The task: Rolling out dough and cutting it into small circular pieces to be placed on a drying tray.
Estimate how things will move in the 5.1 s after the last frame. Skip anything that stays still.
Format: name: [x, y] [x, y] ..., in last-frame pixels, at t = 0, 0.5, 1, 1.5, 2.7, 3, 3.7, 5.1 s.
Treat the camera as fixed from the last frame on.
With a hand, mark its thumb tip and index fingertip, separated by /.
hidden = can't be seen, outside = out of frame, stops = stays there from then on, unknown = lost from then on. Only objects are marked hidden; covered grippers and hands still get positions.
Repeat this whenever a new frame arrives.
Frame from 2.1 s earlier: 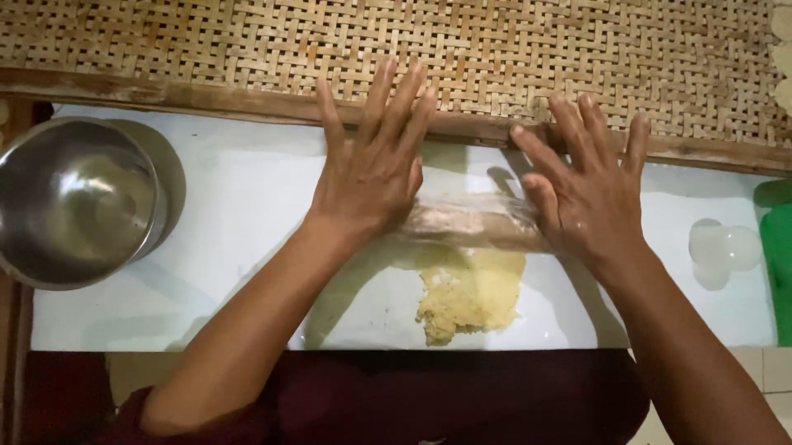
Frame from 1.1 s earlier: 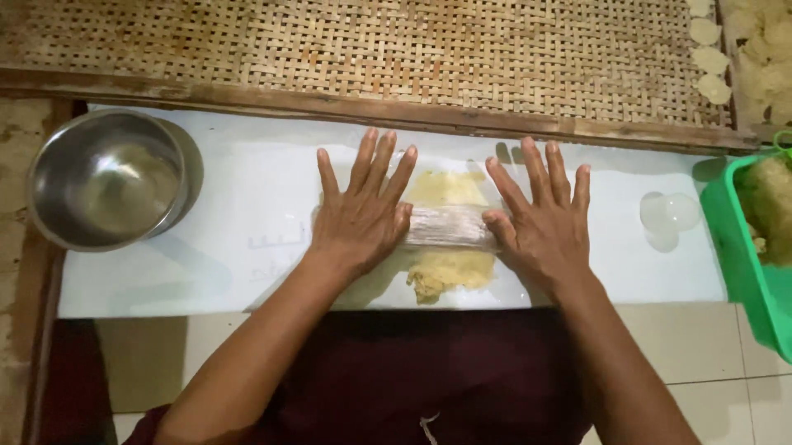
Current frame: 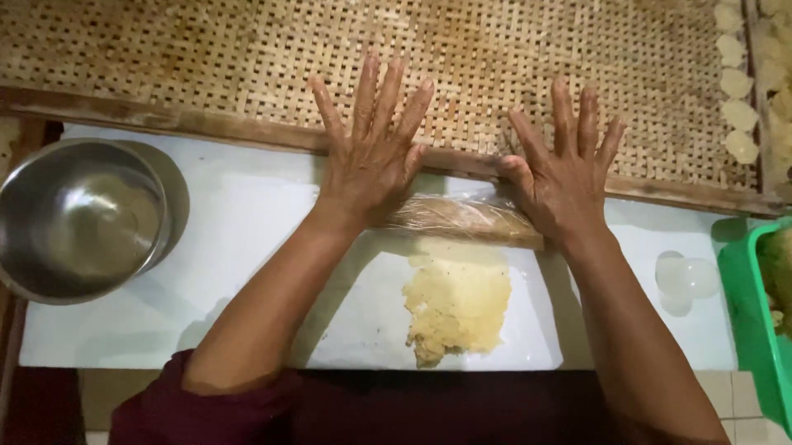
plastic-wrapped wooden rolling pin: [443, 216] [443, 237] [436, 270] [424, 320] [423, 273] [420, 291] [438, 211] [426, 317]
left hand: [427, 143]/[427, 87] [419, 192]/[419, 131] [414, 260]/[403, 207] [400, 339]/[389, 275] [420, 275]/[398, 217] [395, 305]/[394, 256] [429, 141]/[420, 85] [409, 332]/[400, 275]
right hand: [507, 166]/[515, 112] [503, 200]/[513, 148] [497, 267]/[502, 216] [482, 354]/[515, 282] [481, 290]/[493, 224] [478, 324]/[484, 272] [493, 161]/[510, 94] [477, 362]/[504, 289]

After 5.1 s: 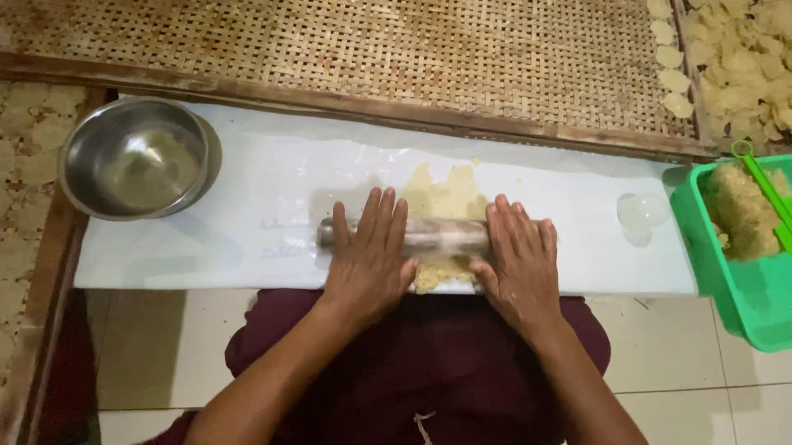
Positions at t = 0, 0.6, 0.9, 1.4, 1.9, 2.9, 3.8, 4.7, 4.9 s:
plastic-wrapped wooden rolling pin: [424, 236] [429, 158] [427, 156] [425, 211] [438, 147] [426, 149] [435, 215] [285, 193] [284, 190]
small translucent plastic cutter cup: [645, 210] [645, 210] [645, 210] [645, 210] [645, 210] [645, 210] [645, 210] [626, 202] [587, 182]
left hand: [410, 258]/[400, 201] [416, 100]/[405, 54] [419, 99]/[410, 44] [399, 232]/[404, 190] [423, 175]/[424, 125] [411, 95]/[405, 40] [409, 239]/[404, 200] [291, 215]/[259, 191] [309, 216]/[268, 156]
right hand: [469, 266]/[488, 207] [466, 110]/[479, 68] [466, 114]/[474, 68] [460, 233]/[463, 188] [515, 183]/[505, 120] [465, 103]/[465, 59] [548, 205]/[554, 162] [623, 217]/[625, 182] [579, 199]/[575, 159]

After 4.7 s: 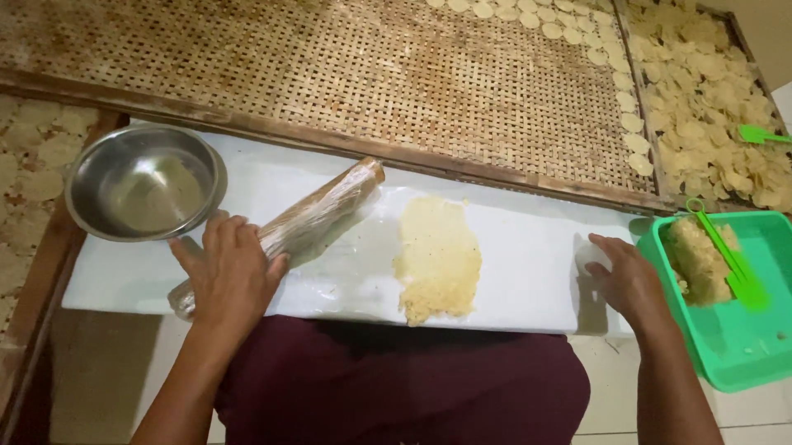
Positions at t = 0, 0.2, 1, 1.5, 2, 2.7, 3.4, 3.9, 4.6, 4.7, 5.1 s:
small translucent plastic cutter cup: [593, 255] [560, 236] [457, 210] [458, 211] [463, 207] [428, 208] [424, 209] [450, 186] [473, 235] stops
left hand: [285, 260]/[253, 235] [303, 262]/[267, 203] [352, 185]/[330, 144] [357, 187]/[335, 147] [359, 190]/[338, 153] [350, 193]/[332, 152] [356, 197]/[340, 156] [361, 196]/[343, 156] [369, 197]/[353, 161] stops
right hand: [593, 270]/[593, 238] [555, 254]/[551, 218] [462, 227]/[441, 188] [459, 225]/[444, 192] [471, 216]/[449, 186] [432, 223]/[416, 193] [428, 222]/[411, 195] [450, 200]/[440, 167] [480, 255]/[464, 217] stops

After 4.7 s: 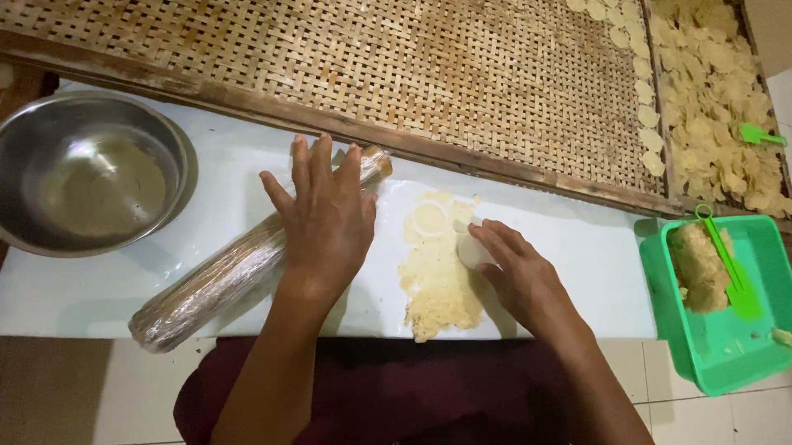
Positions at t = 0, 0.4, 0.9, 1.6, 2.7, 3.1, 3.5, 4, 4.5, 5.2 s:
small translucent plastic cutter cup: [476, 247] [475, 249] [472, 247] [433, 249] [557, 236] [539, 260] [547, 265] stops
small dough scrap: hidden hidden hidden hidden [432, 200] [432, 200] [432, 200] [429, 198] [453, 190] hidden
left hand: [369, 197]/[352, 153] [367, 202]/[351, 155] [367, 205]/[352, 157] [364, 207]/[348, 158] [374, 208]/[359, 160] [372, 208]/[359, 161] [350, 215]/[359, 167] stops
right hand: [483, 271]/[469, 226] [483, 274]/[469, 231] [481, 268]/[467, 233] [445, 273]/[426, 232] [557, 258]/[566, 210] [538, 278]/[542, 237] [558, 273]/[537, 229] [447, 201]/[426, 193] [469, 184]/[468, 187] [409, 233]/[398, 218]

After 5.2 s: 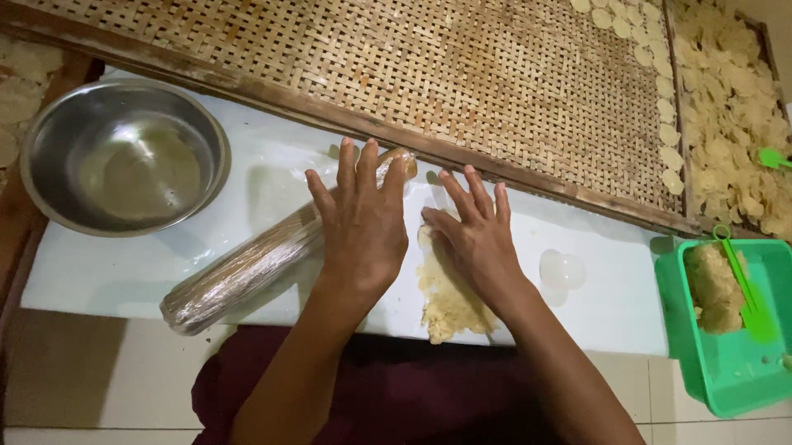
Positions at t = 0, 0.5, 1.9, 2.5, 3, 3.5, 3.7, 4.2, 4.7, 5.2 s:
thin round dough piece: [493, 255] [493, 255] [493, 255] [495, 255] [497, 252] [496, 253] [499, 255] [562, 237] [719, 207] [679, 209]
left hand: [387, 211]/[396, 166] [403, 211]/[403, 165] [405, 221]/[413, 166] [401, 221]/[406, 167] [405, 223]/[407, 168] [407, 222]/[407, 169] [404, 221]/[407, 170] [405, 224]/[412, 169] [404, 221]/[400, 167] [394, 222]/[394, 167]
right hand: [436, 232]/[427, 217] [466, 330]/[470, 319] [518, 299]/[513, 287] [494, 273]/[491, 264] [502, 264]/[494, 245] [515, 256]/[505, 246] [520, 257]/[505, 246] [583, 240]/[580, 221] [734, 209]/[731, 202] [692, 217]/[692, 212]

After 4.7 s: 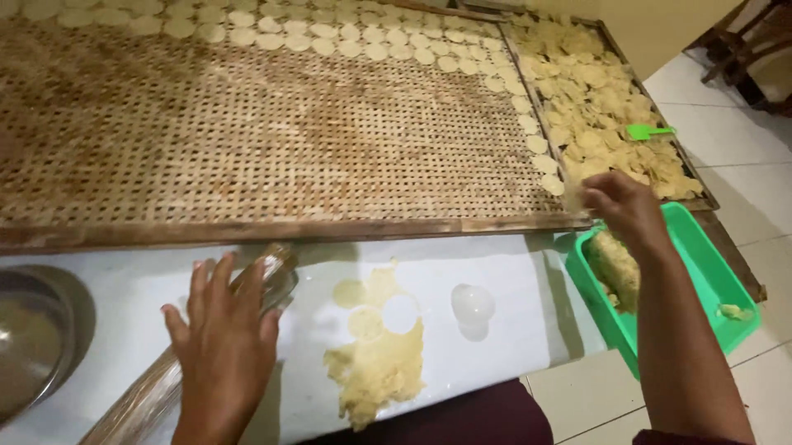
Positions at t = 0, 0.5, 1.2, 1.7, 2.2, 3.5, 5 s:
thin round dough piece: [574, 198] [558, 202] [566, 205] [566, 204] hidden [510, 218] hidden
thin round dough piece: [365, 324] [365, 324] [365, 324] [365, 324] [365, 324] [359, 309] [509, 193]
left hand: [274, 318]/[254, 267] [273, 318]/[257, 265] [274, 319]/[258, 268] [271, 320]/[258, 267] [273, 310]/[262, 259] [257, 317]/[250, 263] [273, 320]/[260, 266]
right hand: [588, 195]/[585, 189] [573, 203]/[572, 199] [581, 202]/[577, 202] [578, 200]/[580, 200] [544, 209]/[540, 196] [355, 322]/[346, 303] [522, 186]/[520, 180]

